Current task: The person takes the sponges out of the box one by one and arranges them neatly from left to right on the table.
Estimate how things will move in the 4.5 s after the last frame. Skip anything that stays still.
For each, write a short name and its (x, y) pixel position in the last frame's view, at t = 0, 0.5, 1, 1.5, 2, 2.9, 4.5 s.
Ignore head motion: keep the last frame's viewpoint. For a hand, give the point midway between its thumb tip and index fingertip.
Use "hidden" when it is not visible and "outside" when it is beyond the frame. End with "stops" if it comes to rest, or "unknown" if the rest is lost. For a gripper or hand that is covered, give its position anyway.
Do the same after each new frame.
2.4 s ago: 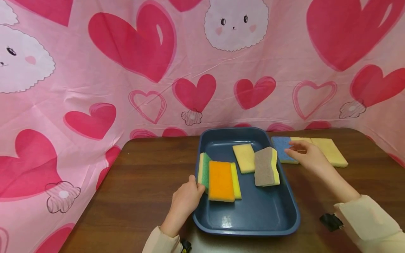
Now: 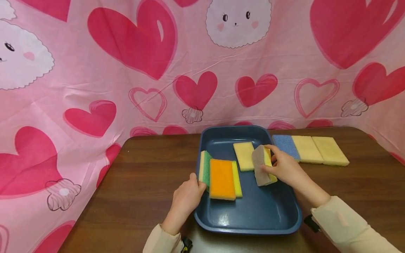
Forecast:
gray and yellow wavy sponge: (263, 166) (264, 165) (267, 162) (273, 156) (290, 155) (303, 168) (296, 174)
right hand: (264, 158) (267, 157) (272, 154) (284, 149) (305, 147) (320, 162) (309, 170)

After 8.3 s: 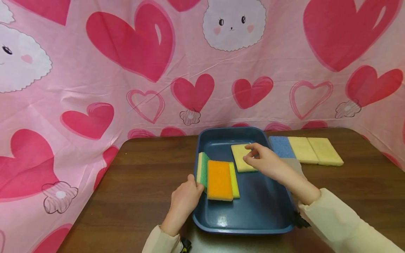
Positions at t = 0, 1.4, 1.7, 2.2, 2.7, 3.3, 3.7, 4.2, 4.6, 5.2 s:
orange sponge: (220, 181) (220, 180) (220, 180) (220, 180) (219, 181) (220, 180) (221, 180) (223, 170) (230, 160) (255, 151)
right hand: (244, 154) (227, 172) (228, 173) (227, 175) (228, 175) (227, 176) (227, 175) (232, 166) (239, 154) (265, 143)

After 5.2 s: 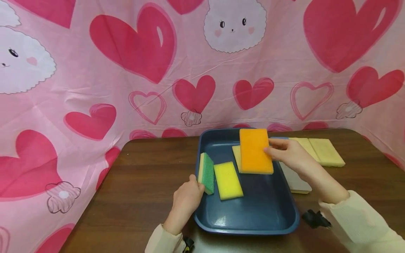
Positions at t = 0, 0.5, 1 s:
orange sponge: (256, 151) (278, 150) (298, 155)
right hand: (266, 143) (290, 144) (313, 150)

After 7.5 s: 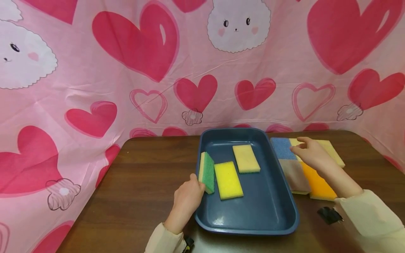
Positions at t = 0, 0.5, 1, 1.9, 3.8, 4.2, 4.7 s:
bright yellow sponge: (228, 180) (228, 180) (228, 180) (229, 179) (229, 178) (231, 171) (238, 161)
right hand: (298, 144) (266, 144) (245, 156) (235, 175) (234, 173) (236, 165) (245, 154)

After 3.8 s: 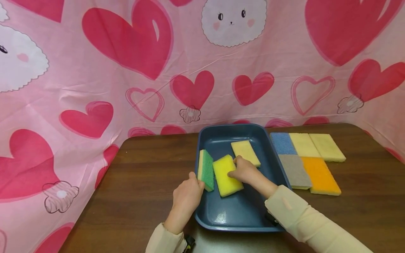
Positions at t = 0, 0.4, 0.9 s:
bright yellow sponge: (228, 176) (229, 169) (236, 158)
right hand: (233, 170) (235, 163) (243, 151)

